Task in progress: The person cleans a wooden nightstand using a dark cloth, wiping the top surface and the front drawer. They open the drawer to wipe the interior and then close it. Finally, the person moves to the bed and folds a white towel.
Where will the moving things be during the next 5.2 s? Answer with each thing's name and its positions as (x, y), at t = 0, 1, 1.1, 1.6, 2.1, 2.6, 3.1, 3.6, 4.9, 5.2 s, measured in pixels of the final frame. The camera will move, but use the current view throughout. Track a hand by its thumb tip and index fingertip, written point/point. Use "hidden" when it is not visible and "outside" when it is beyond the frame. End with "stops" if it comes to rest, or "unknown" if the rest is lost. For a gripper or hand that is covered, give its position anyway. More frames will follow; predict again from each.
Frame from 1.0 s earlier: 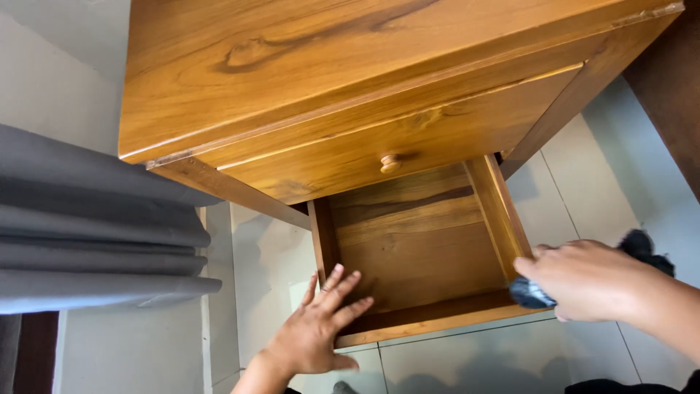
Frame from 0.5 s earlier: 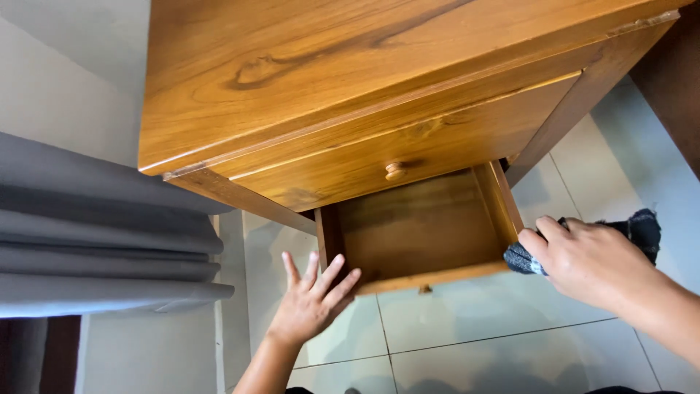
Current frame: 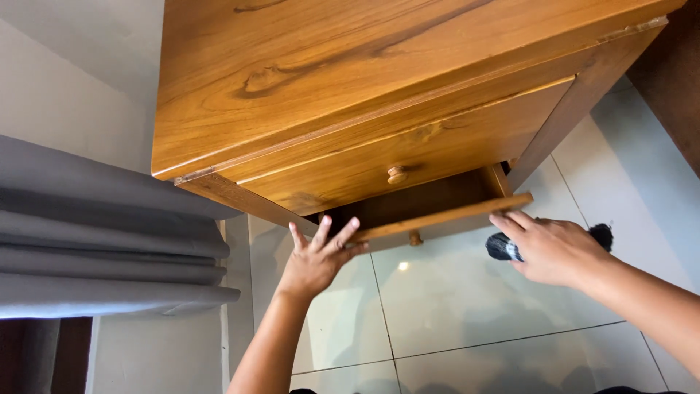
wooden drawer with round knob: (421, 216) (406, 208) (414, 196) (414, 196) (414, 196) (414, 196) (414, 196) (414, 196) hidden hidden
dark plaid cloth: (536, 245) (522, 209) (502, 215) (214, 225) hidden hidden hidden hidden hidden hidden
left hand: (344, 251)/(366, 239) (336, 231)/(356, 214) (341, 237)/(357, 216) (334, 270)/(330, 231) outside unknown
right hand: (521, 263)/(500, 219) (491, 240)/(471, 184) (484, 249)/(471, 196) (346, 277)/(321, 230) outside unknown

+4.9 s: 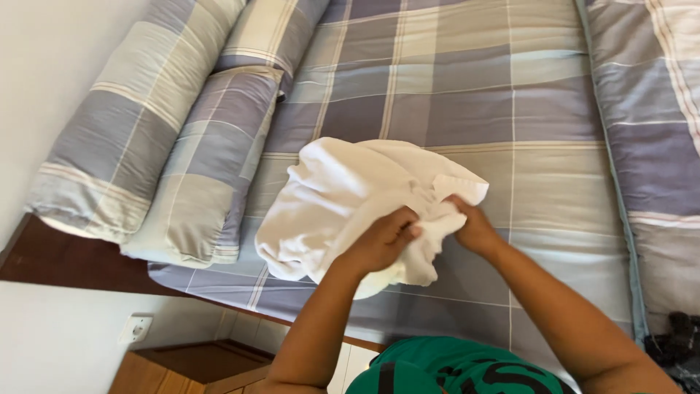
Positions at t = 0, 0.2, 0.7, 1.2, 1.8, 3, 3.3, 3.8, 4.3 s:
white towel: (361, 210) (351, 227) (389, 204) (419, 189) (408, 220) (382, 233) (382, 232) (404, 236) (402, 234)
left hand: (417, 231)/(413, 228) (405, 220)/(400, 186) (280, 143)/(279, 137) (258, 169)/(252, 150) (426, 274)/(430, 256) (446, 284)/(454, 273) (445, 279)/(446, 268) (427, 272)/(427, 262) (414, 262)/(412, 251)
right hand: (444, 224)/(438, 209) (423, 197)/(422, 182) (553, 66)/(537, 50) (644, 106)/(656, 78) (495, 266)/(496, 247) (476, 272)/(455, 221) (466, 281)/(448, 238) (487, 276)/(492, 253) (504, 274)/(504, 256)

